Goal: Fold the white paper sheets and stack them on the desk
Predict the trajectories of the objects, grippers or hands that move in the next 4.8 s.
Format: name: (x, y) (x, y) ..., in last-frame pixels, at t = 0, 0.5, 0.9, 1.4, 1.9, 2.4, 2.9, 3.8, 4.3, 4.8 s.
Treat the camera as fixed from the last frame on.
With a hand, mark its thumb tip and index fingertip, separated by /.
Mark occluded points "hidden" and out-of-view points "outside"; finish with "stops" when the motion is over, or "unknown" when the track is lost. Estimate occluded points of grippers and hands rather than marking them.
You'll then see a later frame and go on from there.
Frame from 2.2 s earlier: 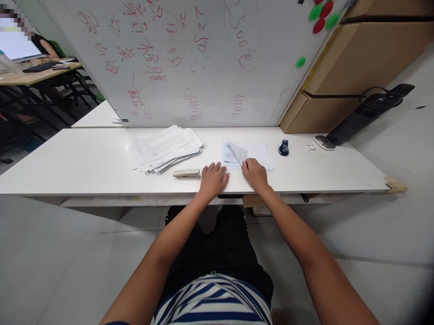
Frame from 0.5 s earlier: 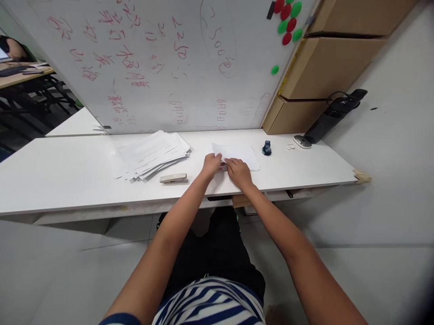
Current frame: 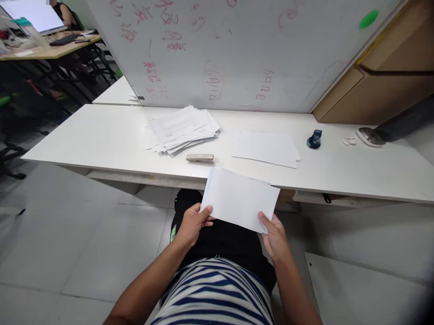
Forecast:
white paper sheet bundle: (240, 200) (243, 201) (240, 204) (234, 196) (217, 162) (232, 172) (238, 181) (224, 179) stops
left hand: (212, 208)/(211, 211) (204, 206)/(209, 210) (207, 203)/(211, 205) (212, 201)/(214, 197) (198, 168)/(197, 166) (205, 178)/(206, 178) (220, 142)/(215, 127) (214, 139)/(207, 123) (220, 148)/(214, 129) (223, 151)/(222, 136)
right hand: (261, 214)/(262, 205) (264, 213)/(261, 209) (260, 217)/(258, 210) (253, 210)/(252, 200) (233, 166)/(233, 163) (248, 183)/(251, 179) (250, 184)/(252, 183) (236, 179)/(238, 177) stops

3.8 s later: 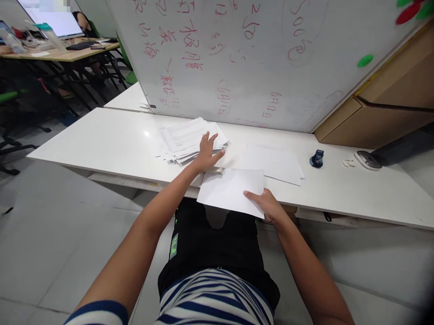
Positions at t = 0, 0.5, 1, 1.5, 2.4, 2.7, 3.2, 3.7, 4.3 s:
white paper sheet bundle: (232, 191) (232, 191) (232, 191) (233, 191) (261, 213) (260, 210) (257, 173) (192, 138) (192, 134)
left hand: (225, 152)/(218, 135) (229, 160)/(224, 141) (231, 163)/(231, 148) (229, 161)/(227, 148) stops
right hand: (244, 191)/(244, 190) (244, 192)/(244, 189) (244, 192)/(245, 188) (244, 191)/(245, 189) (273, 216)/(273, 210) (271, 215)/(271, 210) (267, 184)/(275, 181) (210, 129)/(220, 120) (260, 176)/(264, 164)

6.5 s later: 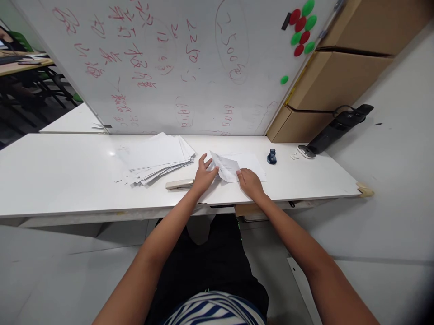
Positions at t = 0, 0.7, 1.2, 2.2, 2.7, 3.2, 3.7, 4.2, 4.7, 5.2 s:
white paper sheet bundle: (235, 167) (233, 166) (231, 167) (229, 168) (234, 169) (241, 195) (232, 200) (219, 214) (232, 209) (213, 222)
left hand: (217, 167)/(206, 154) (221, 171)/(208, 155) (223, 171)/(215, 159) (224, 171)/(217, 160) (221, 169)/(220, 167) (203, 189)/(204, 185) (205, 191)/(204, 188) (199, 194)/(202, 192) (177, 186)/(175, 178) (191, 169)/(189, 162)
right hand: (238, 172)/(237, 177) (229, 182)/(227, 170) (227, 184)/(226, 170) (230, 180)/(228, 168) (225, 187)/(222, 173) (253, 184)/(264, 164) (238, 190)/(234, 184) (232, 193)/(228, 191) (245, 208)/(247, 206) (228, 210)/(230, 206)

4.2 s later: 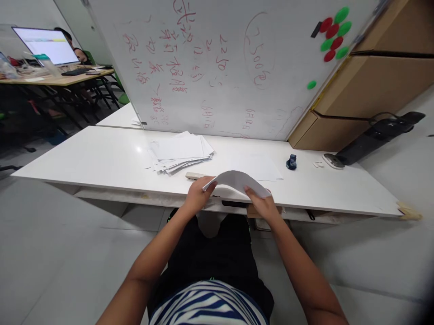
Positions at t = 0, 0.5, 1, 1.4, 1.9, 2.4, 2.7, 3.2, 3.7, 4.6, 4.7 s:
white paper sheet bundle: (237, 181) (248, 194) (230, 202) (219, 198) (220, 199) (218, 200) (219, 199) (219, 200) (220, 200) (253, 212) (253, 210)
left hand: (216, 184)/(218, 183) (197, 175)/(196, 169) (210, 163)/(208, 158) (209, 165)/(208, 160) (209, 165)/(207, 160) stops
right hand: (247, 188)/(243, 187) (258, 205)/(260, 205) (241, 205)/(243, 203) (233, 200)/(232, 196) (234, 201)/(233, 196) (234, 201)/(232, 196) (234, 201)/(232, 197) (234, 201)/(232, 198) (234, 202)/(233, 198) (271, 216)/(271, 212) (270, 216)/(270, 212)

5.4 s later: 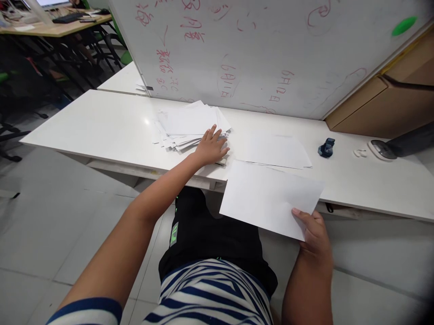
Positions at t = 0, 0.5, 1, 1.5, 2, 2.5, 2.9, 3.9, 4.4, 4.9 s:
white paper sheet bundle: (270, 198) (217, 109) (193, 117) stops
white paper sheet bundle: (276, 150) (276, 150) (276, 150) (276, 150) (276, 150) (275, 145) (274, 147) (305, 142) (281, 142) (279, 147)
beige stapler: (217, 161) (216, 161) (215, 162) (215, 157) (216, 146) stops
left hand: (228, 148)/(226, 141) (227, 149)/(224, 152) (226, 148)/(222, 153) (220, 138)/(217, 142) (265, 156)/(261, 143) (276, 167)/(265, 146) (281, 166)/(266, 146) (296, 150)/(283, 131) (275, 137)/(273, 146) (268, 130)/(268, 146)
right hand: (292, 208)/(293, 202) (236, 121)/(237, 116) (239, 130)/(240, 115) (264, 160)/(268, 150) (276, 150)/(289, 143) (280, 151)/(292, 143) (280, 151)/(290, 145) unknown

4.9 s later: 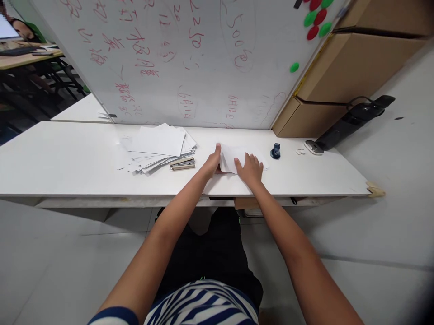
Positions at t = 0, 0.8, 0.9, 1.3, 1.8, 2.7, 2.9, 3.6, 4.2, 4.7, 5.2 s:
white paper sheet bundle: (235, 158) (231, 150) (233, 149) (229, 144) (229, 143) (234, 153) (232, 156) (241, 162) (230, 181) (219, 186) (247, 183)
single white paper sheet: hidden hidden hidden (242, 168) (245, 165) (304, 126) (332, 108) hidden hidden hidden hidden
left hand: (224, 145)/(229, 157) (217, 159)/(215, 155) (216, 159)/(215, 155) (212, 155)/(210, 152) (213, 155)/(210, 153) (218, 157)/(216, 155) (220, 159)/(217, 155) (218, 156)/(217, 160) (204, 182)/(204, 174) (198, 191)/(197, 190) (203, 174)/(203, 165)

